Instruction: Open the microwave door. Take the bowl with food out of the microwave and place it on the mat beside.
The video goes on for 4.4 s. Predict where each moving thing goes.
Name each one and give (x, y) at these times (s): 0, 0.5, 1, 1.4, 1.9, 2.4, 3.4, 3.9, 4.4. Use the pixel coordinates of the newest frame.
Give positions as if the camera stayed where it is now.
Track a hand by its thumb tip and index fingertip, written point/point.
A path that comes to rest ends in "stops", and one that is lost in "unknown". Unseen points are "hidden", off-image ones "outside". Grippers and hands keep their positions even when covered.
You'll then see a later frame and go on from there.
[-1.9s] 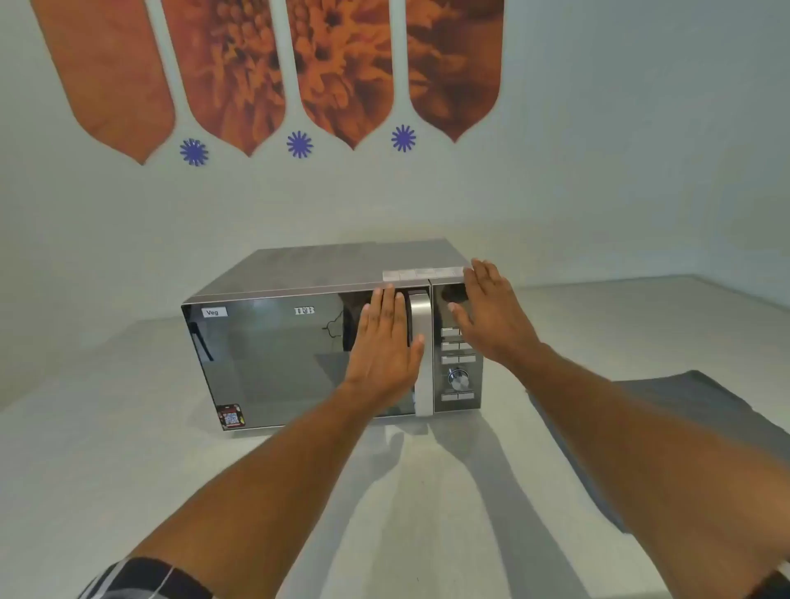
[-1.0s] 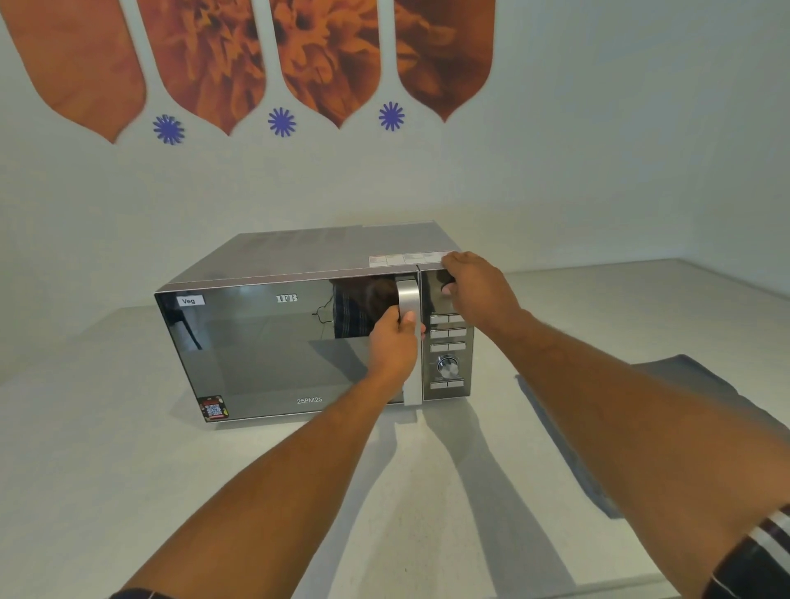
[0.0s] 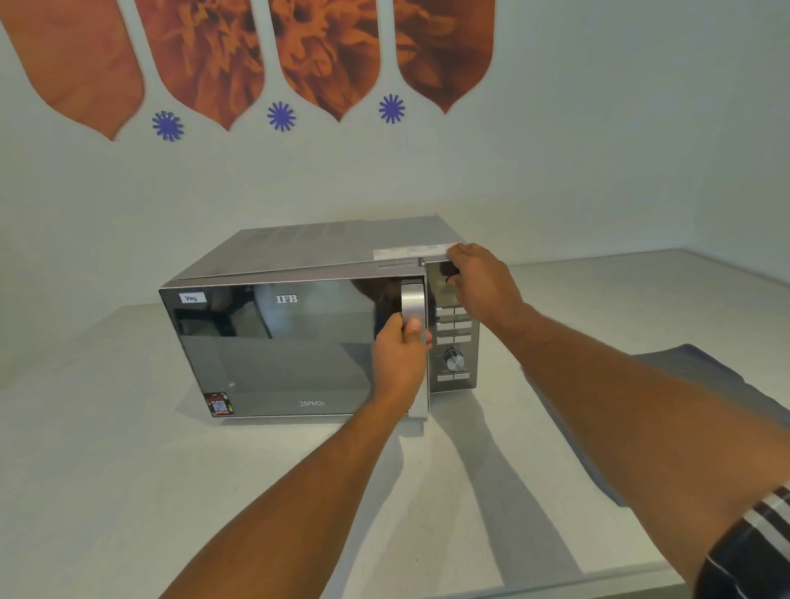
mirrored microwave door with silver handle: (304, 352) (284, 376) (239, 416) (191, 449) (155, 473) (109, 474) (111, 415) stops
left hand: (410, 318)/(423, 330) (415, 359)/(411, 368) (370, 486)/(360, 509) (367, 590)/(310, 527) (242, 535)/(150, 501) (208, 461)/(142, 442) (299, 331)/(292, 316) (294, 321)/(304, 326) (298, 321)/(305, 318)
right hand: (457, 279)/(452, 260) (443, 336)/(430, 295) (397, 453)/(387, 390) (351, 500)/(325, 450) (327, 506)/(305, 456) (355, 466)/(329, 420) (350, 319)/(345, 314) (344, 309)/(334, 321) (348, 316)/(336, 321)

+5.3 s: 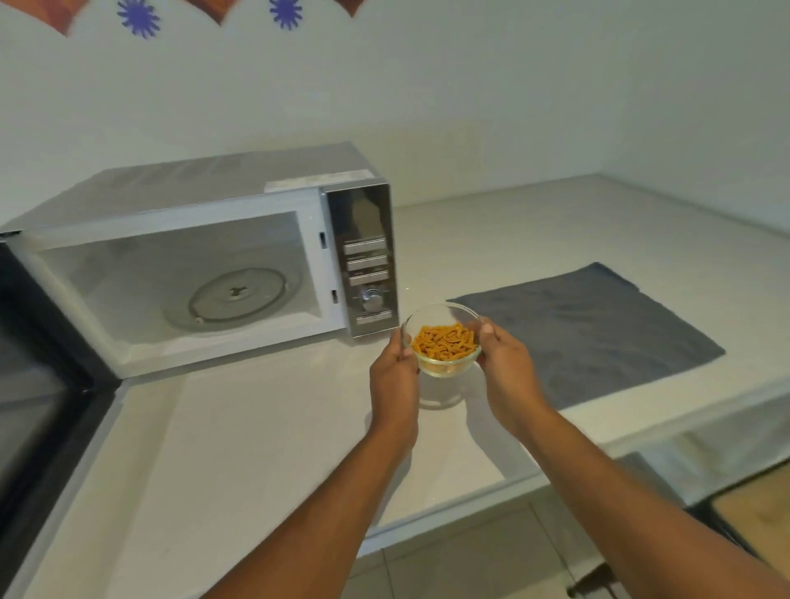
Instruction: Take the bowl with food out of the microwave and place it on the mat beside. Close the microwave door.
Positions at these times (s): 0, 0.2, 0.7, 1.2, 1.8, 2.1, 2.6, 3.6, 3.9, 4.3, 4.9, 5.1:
mirrored microwave door with silver handle: (31, 414) (31, 414) (31, 414) (31, 414) (31, 414) (31, 414) (31, 414) outside outside (86, 398) (148, 351) (169, 331)
glass bowl of orange food: (443, 341) (501, 322) (551, 303) (547, 313) stops
left hand: (411, 355)/(409, 326) (467, 333)/(483, 310) (522, 302)/(542, 302) (519, 310)/(525, 303) (404, 337)/(399, 325) (285, 388)/(278, 371) outside (121, 542)/(137, 500) (219, 516)/(232, 492) (234, 469)/(261, 459) (268, 351)/(272, 336) (296, 328)/(295, 313)
right hand: (484, 326)/(457, 327) (544, 313)/(517, 316) (592, 295)/(565, 299) (589, 304)/(563, 313) (462, 308)/(449, 307) (343, 360)/(331, 358) outside outside outside (225, 300)/(208, 278) (286, 337)/(290, 309) (312, 306)/(310, 287)

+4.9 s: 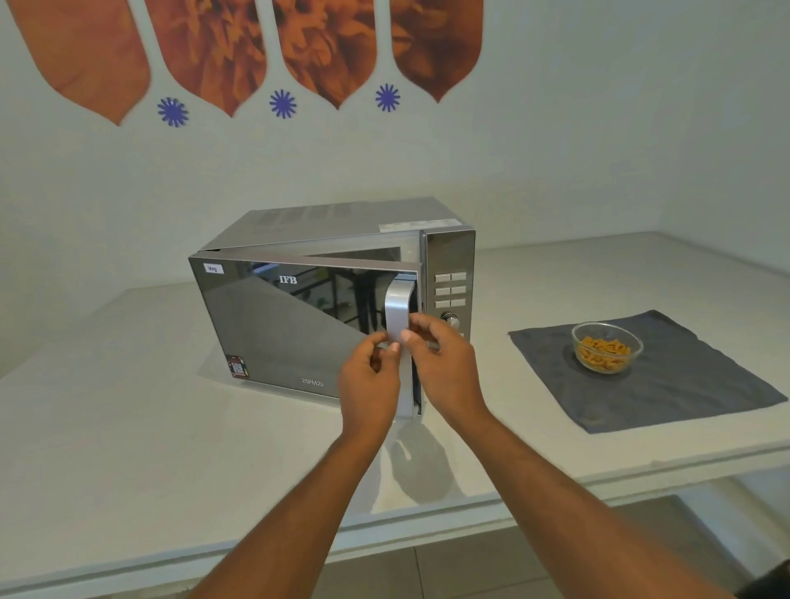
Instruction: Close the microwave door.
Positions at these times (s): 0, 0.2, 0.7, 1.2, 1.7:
mirrored microwave door with silver handle: (302, 336) (309, 327) (315, 317) stops
left hand: (392, 340)/(392, 331) (406, 329)/(403, 319) (417, 302)/(409, 293) (416, 298)/(409, 289) (417, 295)/(407, 287)
right hand: (408, 330)/(408, 313) (421, 313)/(417, 301) (424, 286)/(426, 277) stops

